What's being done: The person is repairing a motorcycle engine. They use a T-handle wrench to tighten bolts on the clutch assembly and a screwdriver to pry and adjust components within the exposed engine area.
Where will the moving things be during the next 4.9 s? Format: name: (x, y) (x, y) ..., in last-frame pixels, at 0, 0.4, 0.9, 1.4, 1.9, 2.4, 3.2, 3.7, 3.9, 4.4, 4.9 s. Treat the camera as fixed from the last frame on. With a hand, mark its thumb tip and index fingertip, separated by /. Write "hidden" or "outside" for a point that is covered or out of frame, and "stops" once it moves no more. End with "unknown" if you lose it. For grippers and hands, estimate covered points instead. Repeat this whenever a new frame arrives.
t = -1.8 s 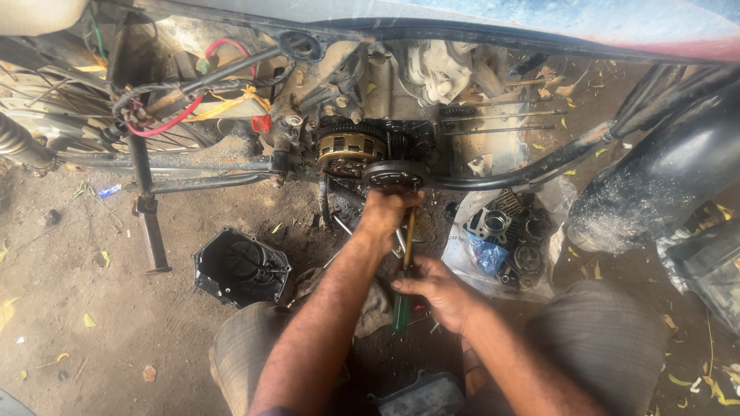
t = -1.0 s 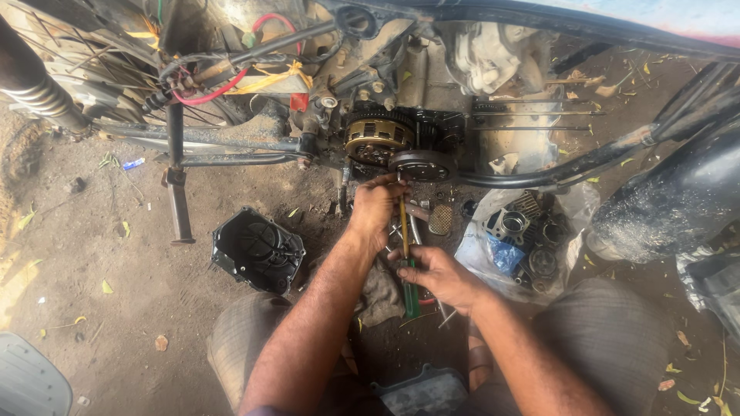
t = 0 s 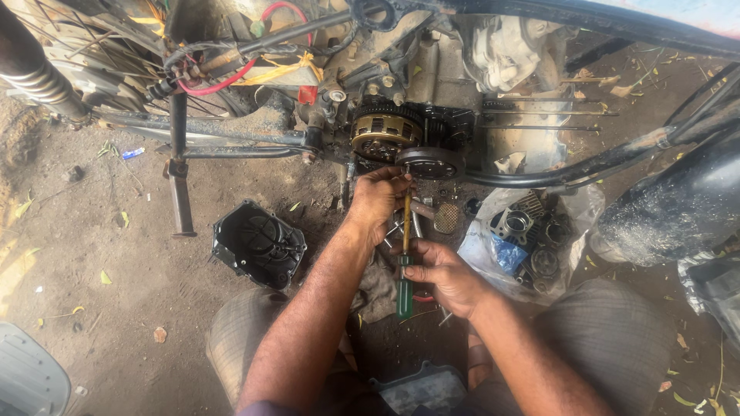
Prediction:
green-handled screwdriver: (406, 243) (411, 241) (405, 243) (406, 245) (407, 246) (419, 254) (421, 279) (397, 263) (405, 309) (411, 290) (417, 319)
left hand: (409, 174)/(411, 171) (415, 187)/(413, 192) (412, 184)/(418, 188) (415, 183)/(413, 192) (411, 172)/(412, 177) (407, 177)/(413, 173) (248, 235)/(251, 234) (391, 250)/(400, 255) (332, 225)/(343, 231) (389, 292)/(395, 287) (405, 326)/(402, 324)
right hand: (405, 272)/(395, 255) (408, 264)/(398, 258) (408, 277)/(390, 258) (396, 274)/(386, 256) (394, 266)/(387, 263) (406, 280)/(403, 265) (412, 316)/(407, 307) (404, 303)/(405, 275) (400, 317)/(390, 297) (446, 303)/(435, 287) (428, 332)/(418, 302)

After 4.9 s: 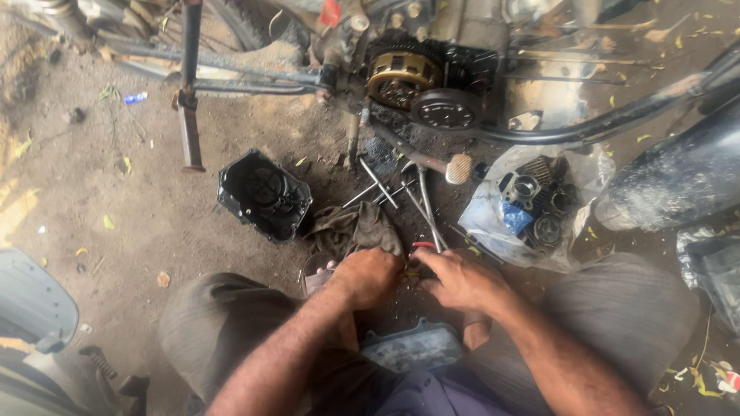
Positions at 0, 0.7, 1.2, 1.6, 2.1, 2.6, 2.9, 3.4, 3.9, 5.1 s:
green-handled screwdriver: (409, 273) (280, 217) (286, 208) (328, 204) (485, 198) (488, 193) (485, 183) (487, 171) (476, 189) (509, 177)
claw hammer: (428, 206) (420, 228) (389, 262) (332, 248) stops
T-handle wrench: (429, 222) (435, 250) (427, 265) (420, 279) stops
left hand: (397, 279)/(394, 278) (272, 225)/(267, 226) (282, 217)/(274, 222) (316, 220)/(317, 213) (419, 195)/(408, 157) (446, 158)/(447, 158) (478, 144)/(481, 157) (471, 134)/(473, 142) (468, 144)/(475, 154) (407, 91)/(413, 112)
right hand: (420, 285)/(411, 257) (405, 206)/(422, 201) (377, 248)/(387, 242) (364, 237)/(361, 228) (496, 206)/(491, 192) (487, 211)/(495, 193) (481, 201)/(482, 186) (488, 191)/(486, 171) (478, 232)/(489, 198) (526, 210)/(531, 176)

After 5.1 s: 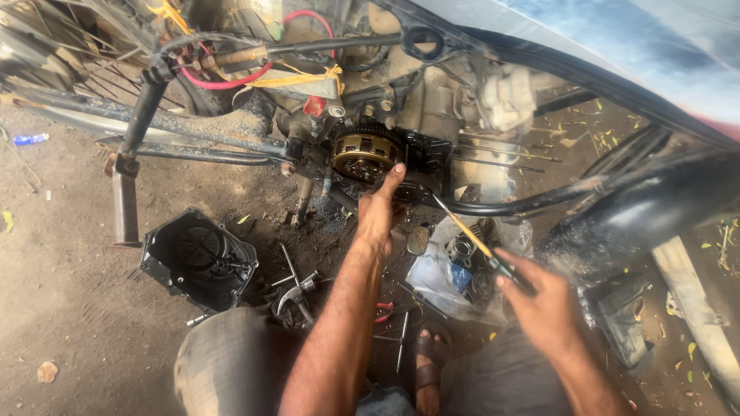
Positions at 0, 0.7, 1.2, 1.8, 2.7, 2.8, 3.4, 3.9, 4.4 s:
green-handled screwdriver: (486, 251) (466, 259) (497, 245) (462, 263) (463, 259) (460, 266) (468, 263) (489, 256) (491, 249)
left hand: (400, 169)/(394, 182) (383, 170)/(405, 185) (386, 169)/(405, 183) (386, 172)/(407, 186) (388, 165)/(400, 178) (388, 162)/(403, 178) (394, 169)/(400, 181) (390, 168)/(414, 185) (392, 163)/(397, 171)
right hand: (502, 281)/(504, 251) (473, 290)/(480, 265) (514, 270)/(510, 244) (467, 285)/(471, 268) (472, 283)/(471, 264) (466, 285)/(466, 265) (470, 285)/(473, 265) (495, 278)/(492, 259) (504, 265)/(500, 243)

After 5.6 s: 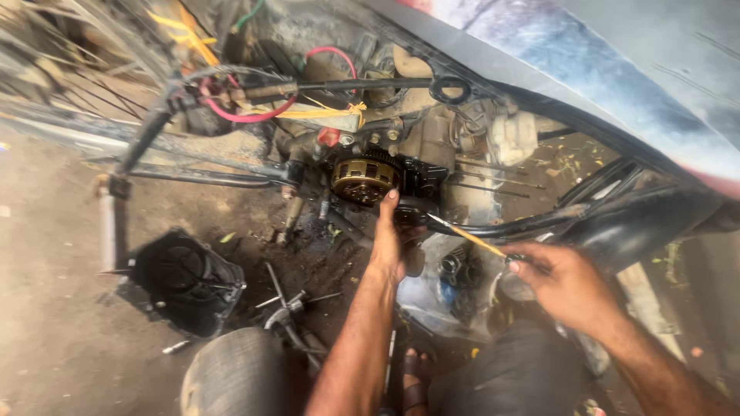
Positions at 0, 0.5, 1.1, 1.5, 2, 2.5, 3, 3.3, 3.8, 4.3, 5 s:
green-handled screwdriver: (495, 251) (462, 287) (473, 275) (491, 264) (460, 280) (481, 266) (493, 245) (498, 261) (475, 276) (482, 258) (496, 257)
left hand: (391, 197)/(413, 208) (392, 198)/(411, 208) (389, 200)/(407, 208) (389, 198)/(415, 211) (388, 197)/(412, 208) (388, 197)/(414, 210) (391, 206)/(380, 221) (423, 216)/(399, 218) (439, 211)/(384, 215) (430, 205)/(398, 207) (427, 208)/(406, 199)
right hand: (511, 269)/(505, 253) (469, 306)/(469, 284) (489, 301)/(483, 281) (512, 286)/(503, 267) (467, 311)/(472, 287) (500, 299)/(496, 271) (511, 263)/(501, 241) (505, 280)/(502, 256) (474, 296)/(477, 275) (489, 273)/(478, 264) (505, 276)/(500, 259)

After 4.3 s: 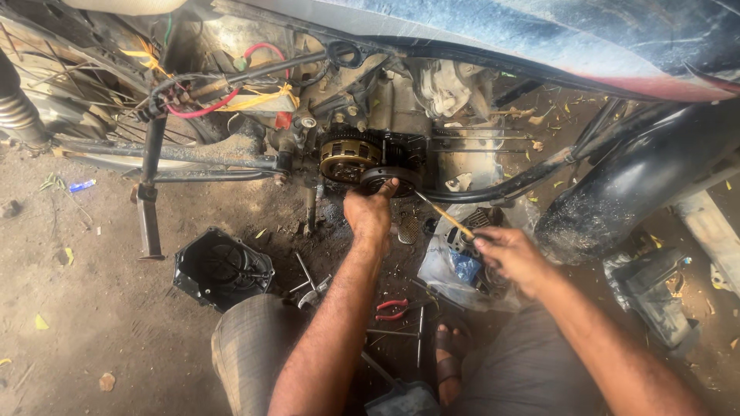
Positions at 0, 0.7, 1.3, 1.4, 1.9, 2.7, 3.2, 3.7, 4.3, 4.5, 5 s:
green-handled screwdriver: (465, 230) (473, 227) (436, 309) (425, 318) (406, 341) stops
round metal rotor cover: (390, 186) hidden hidden hidden hidden hidden (404, 238) (408, 266) (346, 286) (303, 308) (306, 357)
left hand: (396, 182)/(372, 189) (399, 186)/(381, 181) (299, 210)/(299, 201) (277, 217)/(276, 208) (191, 240)/(187, 229) (256, 219)/(246, 210) (255, 220)/(246, 210) (231, 228)/(227, 219) (209, 228)/(206, 216) (183, 240)/(179, 229) (95, 278)/(95, 266)
right hand: (478, 245)/(469, 238) (490, 247)/(487, 230) (458, 319)/(454, 307) (445, 324)/(439, 315) (390, 239)/(392, 236) (352, 212)/(359, 198) (438, 236)/(409, 241) (428, 252)/(455, 229) (420, 248)/(389, 242) (380, 266)/(353, 268) (333, 342)/(333, 343)

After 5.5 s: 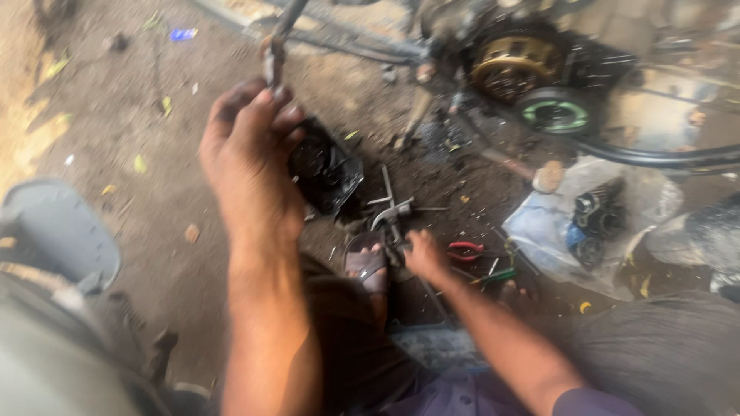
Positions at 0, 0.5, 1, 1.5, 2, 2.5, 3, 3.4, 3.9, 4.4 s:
short metal punch: hidden hidden hidden hidden hidden (415, 225) (416, 135) (399, 157) (397, 147) (464, 139)
left hand: (263, 103)/(258, 86) (300, 106)/(296, 90) (314, 105)/(311, 89) (300, 110)/(295, 97) (292, 106)/(286, 90) (294, 115)/(287, 98) (325, 107)/(315, 94) (394, 179)/(388, 162) (397, 148)/(401, 132) (460, 159)/(470, 132)
right hand: (403, 251)/(409, 236) (400, 267)/(400, 268) (394, 265)/(400, 265) (413, 213)/(409, 200) (422, 218)/(422, 213) (426, 228)/(425, 223) (421, 136)/(424, 136) (409, 165)/(413, 152) (410, 274)/(417, 264) (421, 264)/(426, 255)

